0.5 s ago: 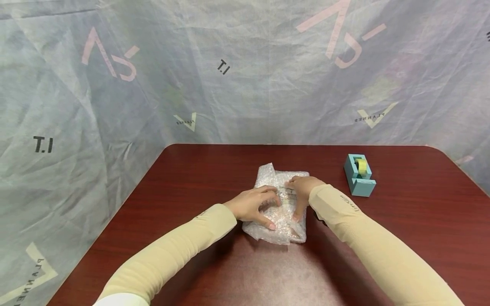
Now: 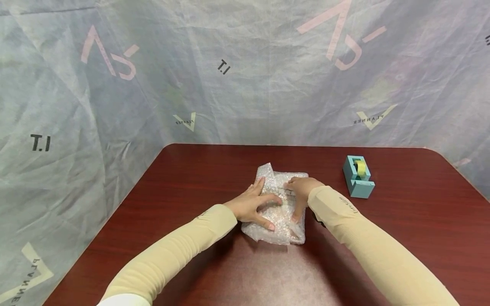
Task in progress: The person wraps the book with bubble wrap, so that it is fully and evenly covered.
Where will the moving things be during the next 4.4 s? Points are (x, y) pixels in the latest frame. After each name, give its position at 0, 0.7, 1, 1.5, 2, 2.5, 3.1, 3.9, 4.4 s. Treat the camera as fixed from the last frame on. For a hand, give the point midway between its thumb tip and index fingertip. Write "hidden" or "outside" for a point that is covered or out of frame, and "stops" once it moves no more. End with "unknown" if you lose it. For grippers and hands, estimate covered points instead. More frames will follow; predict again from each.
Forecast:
left hand: (279, 216) (274, 209) (274, 206) (264, 199) (263, 198) (265, 201) (267, 205) (269, 203) (274, 206)

